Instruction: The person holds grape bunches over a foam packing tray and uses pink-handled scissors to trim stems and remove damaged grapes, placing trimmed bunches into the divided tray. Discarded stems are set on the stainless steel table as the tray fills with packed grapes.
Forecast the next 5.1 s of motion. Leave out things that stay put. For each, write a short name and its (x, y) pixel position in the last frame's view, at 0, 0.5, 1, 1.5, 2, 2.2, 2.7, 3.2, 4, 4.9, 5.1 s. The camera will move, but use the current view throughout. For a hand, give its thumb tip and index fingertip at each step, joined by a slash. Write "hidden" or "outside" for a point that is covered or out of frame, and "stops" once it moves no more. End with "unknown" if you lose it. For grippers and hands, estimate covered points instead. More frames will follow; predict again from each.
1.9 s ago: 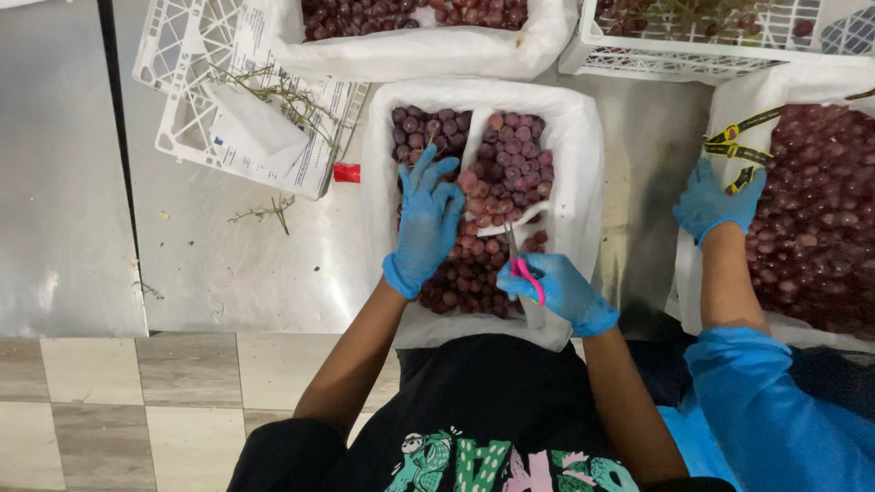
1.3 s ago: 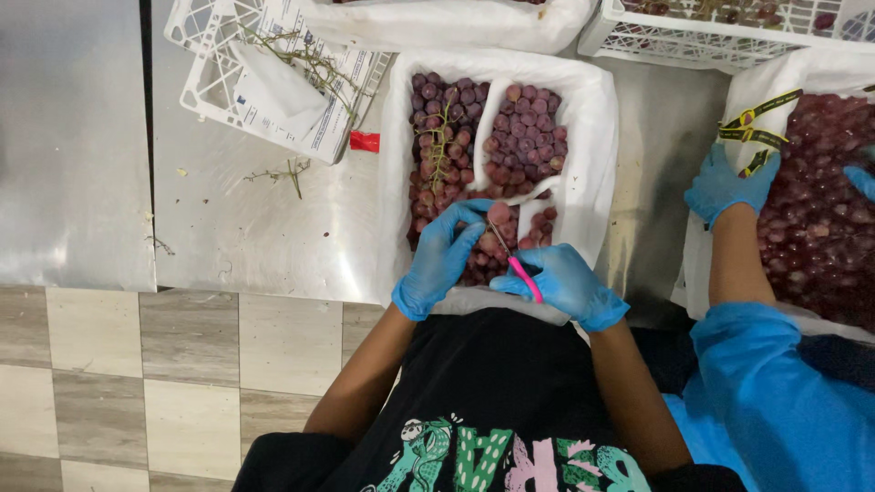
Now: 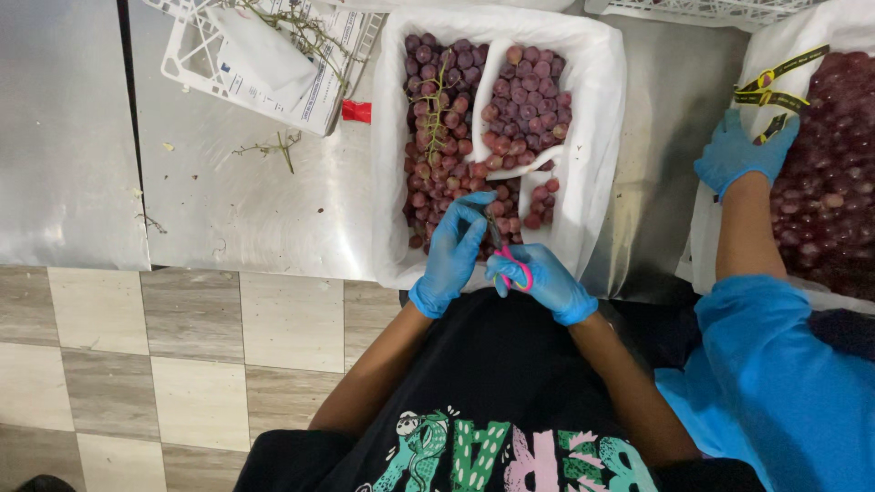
pink-handled scissors: (503, 254) (506, 249) (498, 245) (508, 244) (515, 254) (520, 235) (491, 203) (490, 183) (504, 218) (508, 271) (504, 265)
long green stem with a few grapes: (436, 116) (436, 116) (436, 116) (436, 116) (436, 116) (436, 116) (454, 92) (462, 105) (475, 180) (481, 220) (480, 217)
left hand: (483, 223)/(482, 225) (462, 195)/(466, 201) (478, 199)/(481, 207) (488, 210)/(493, 214) (480, 220)/(478, 221) (368, 179)/(334, 155) (455, 115)/(439, 108) (458, 116)/(462, 98) (481, 186)/(488, 164) (478, 214)/(495, 196) (477, 207)/(492, 191)
right hand: (495, 261)/(490, 276) (503, 257)/(494, 276) (487, 249)/(486, 269) (493, 248)/(493, 264) (502, 262)/(505, 277) (503, 246)/(509, 260) (471, 216)/(490, 227) (478, 195)/(471, 206) (489, 230)/(494, 243) (495, 282)/(498, 299) (486, 279)/(495, 290)

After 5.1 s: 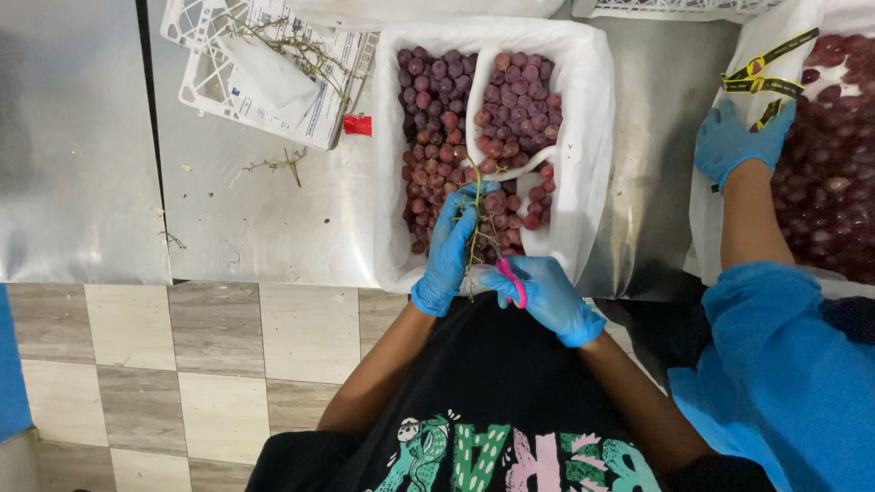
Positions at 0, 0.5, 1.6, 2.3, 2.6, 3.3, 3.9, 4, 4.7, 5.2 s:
pink-handled scissors: (503, 265) (507, 247) (511, 265) (499, 263) (497, 257) (510, 246) (534, 267) (540, 263) (504, 199) (538, 155)
long green stem with a few grapes: (477, 219) (483, 204) (470, 208) (458, 195) (463, 202) (454, 192) (478, 227) (453, 207) (343, 160) (343, 160)
left hand: (474, 210)/(488, 194) (477, 197)/(491, 178) (457, 209)/(468, 207) (452, 194)/(468, 185) (457, 200)/(467, 196) (447, 185)/(459, 182) (478, 225)/(484, 220) (448, 213)/(451, 212) (463, 189)/(453, 161) (471, 231)/(460, 214)
right hand: (486, 279)/(496, 290) (483, 261)/(503, 265) (495, 290)/(508, 297) (497, 273)/(489, 296) (488, 269)/(491, 285) (497, 270)/(530, 253) (520, 284)/(546, 275) (526, 280)/(553, 273) (485, 216)/(497, 180) (523, 164)/(535, 149)

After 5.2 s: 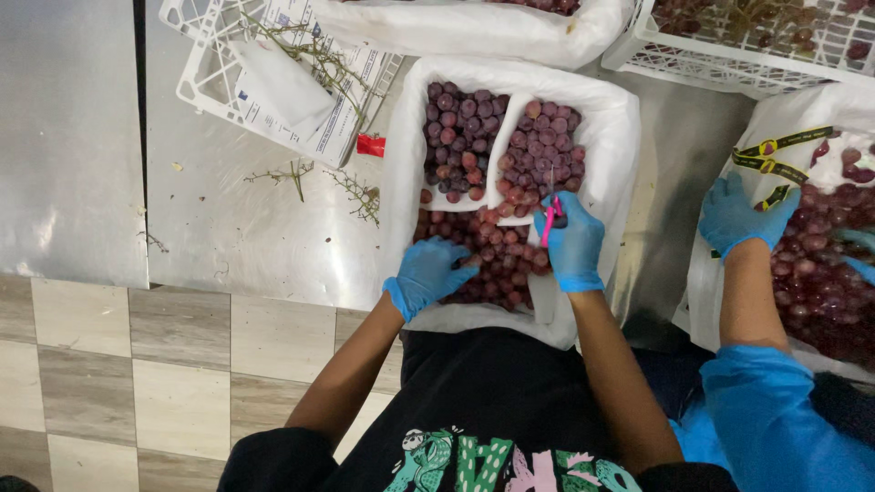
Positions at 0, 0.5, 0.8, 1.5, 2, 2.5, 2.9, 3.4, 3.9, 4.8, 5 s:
pink-handled scissors: (551, 208) (526, 237) (570, 199) (473, 163) (502, 199) (537, 219) (545, 223) (557, 228) (517, 285) stops
dark purple grape bunch: (455, 171) (455, 171) (455, 171) (455, 171) (455, 171) (455, 171) (463, 167) (469, 168) (483, 220) (492, 233) (494, 234)
left hand: (476, 272)/(465, 252) (508, 254)/(511, 229) (500, 274)/(499, 262) (447, 185)/(437, 161) (463, 194)/(452, 170) (466, 197)/(462, 171) (454, 190)/(459, 174) (442, 171)/(455, 156) (453, 210)/(460, 202) (468, 234)/(464, 212) (471, 232)/(468, 219)
right hand: (536, 214)/(549, 201) (515, 253)/(523, 236) (549, 206)/(567, 195) (474, 164)/(478, 148) (497, 199)/(504, 179) (525, 223)/(535, 203) (530, 228)/(541, 205) (528, 236)/(547, 217) (498, 315)/(505, 302) (494, 310)/(518, 309) (490, 303)/(518, 309)

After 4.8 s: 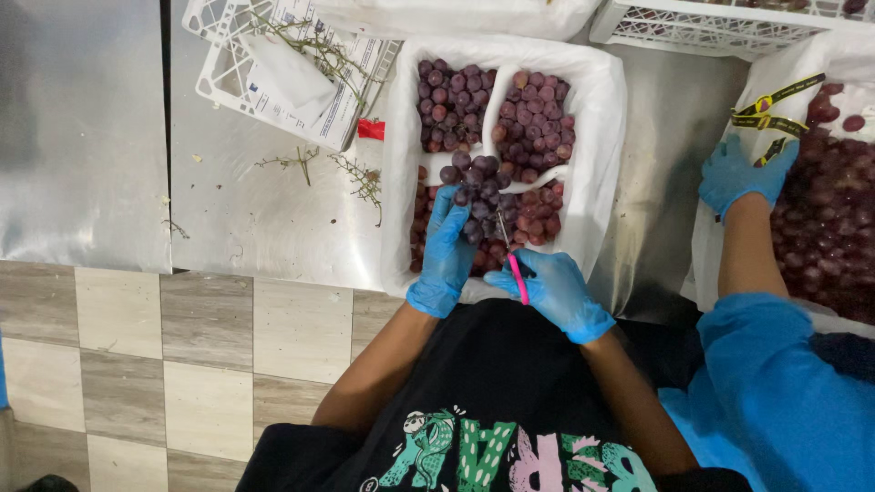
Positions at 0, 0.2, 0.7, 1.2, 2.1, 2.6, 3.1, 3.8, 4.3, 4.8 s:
pink-handled scissors: (513, 260) (512, 255) (513, 270) (518, 272) (518, 271) (510, 269) (509, 271) (513, 279) (517, 258) (520, 257)
dark purple grape bunch: (480, 195) (484, 199) (481, 209) (483, 210) (475, 207) (477, 208) (475, 206) (471, 204) (485, 212) (485, 217)
left hand: (465, 210)/(461, 189) (470, 209)/(467, 197) (465, 215)/(469, 191) (467, 218)/(470, 202) (459, 215)/(461, 191) (463, 216)/(462, 186) (461, 222)/(463, 199) (456, 221)/(455, 197) (469, 224)/(472, 197) (466, 221)/(474, 202)
right hand: (491, 279)/(516, 279) (488, 273)/(517, 280) (494, 290)/(518, 290) (498, 291)/(523, 286) (505, 284)/(511, 294) (502, 281)/(504, 294) (498, 282)/(505, 298) (504, 292)/(504, 309) (498, 270)/(505, 279) (501, 275)/(515, 280)

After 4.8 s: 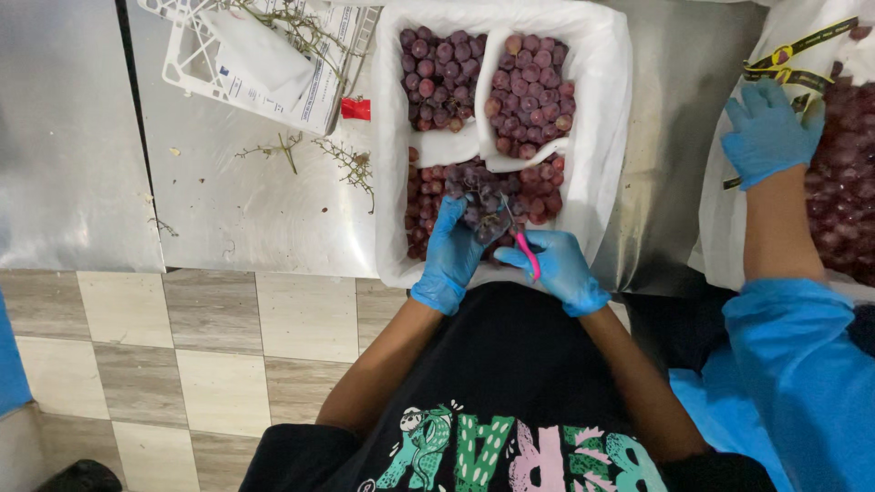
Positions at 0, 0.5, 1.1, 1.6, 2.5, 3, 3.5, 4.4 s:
pink-handled scissors: (520, 236) (530, 254) (518, 247) (514, 244) (519, 246) (532, 251) (521, 256) (517, 257)
left hand: (461, 203)/(469, 181) (471, 202)/(470, 193) (476, 200)/(475, 195) (479, 199)/(483, 190) (487, 200)/(490, 192) (478, 204)/(480, 195) (466, 196)/(469, 188) (465, 203)/(467, 200)
right hand: (500, 257)/(515, 260) (519, 289)/(552, 264) (511, 280)/(537, 250) (508, 274)/(531, 242) (511, 281)/(533, 245) (521, 281)/(550, 261) (506, 284)/(535, 272) (502, 281)/(532, 268)

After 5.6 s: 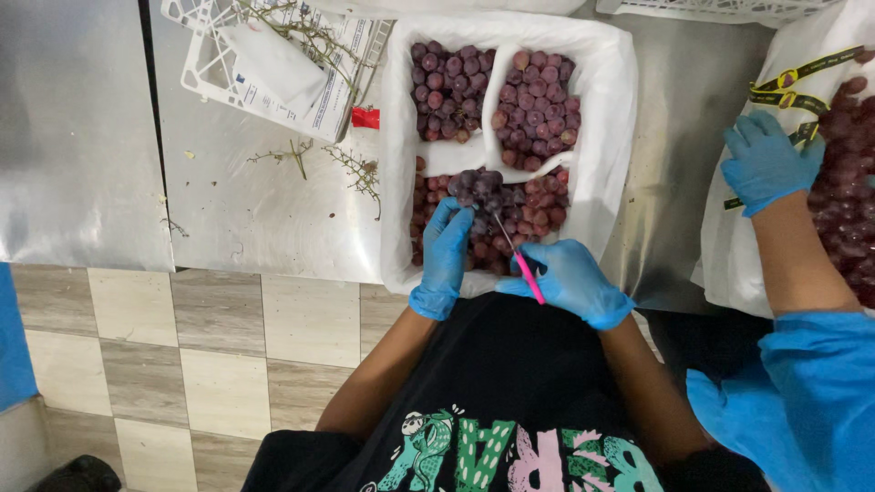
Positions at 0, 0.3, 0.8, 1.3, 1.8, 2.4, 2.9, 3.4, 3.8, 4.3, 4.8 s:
pink-handled scissors: (520, 260) (520, 244) (522, 256) (542, 270) (550, 269) (543, 267) (542, 275) (538, 274) (532, 279) (533, 281) (547, 275)
dark purple grape bunch: (485, 200) (489, 204) (500, 208) (510, 215) (524, 229) (514, 229) (516, 238) (516, 239) (514, 244) (512, 245) (494, 242)
left hand: (469, 209)/(471, 206) (478, 213)/(480, 214) (491, 221)/(488, 215) (496, 227)/(495, 219) (511, 242)/(510, 231) (501, 240)/(502, 230) (501, 252)/(503, 241) (501, 249)/(500, 240) (497, 254)/(499, 247) (494, 249)/(495, 244) (462, 243)/(465, 239)
right hand: (503, 290)/(522, 267) (501, 271)/(537, 252) (505, 287)/(528, 267) (525, 307)/(543, 282) (532, 304)/(552, 285) (523, 300)/(545, 282) (525, 314)/(549, 290) (516, 304)/(555, 290) (510, 312)/(537, 294) (512, 309)/(542, 299) (538, 293)/(541, 305)

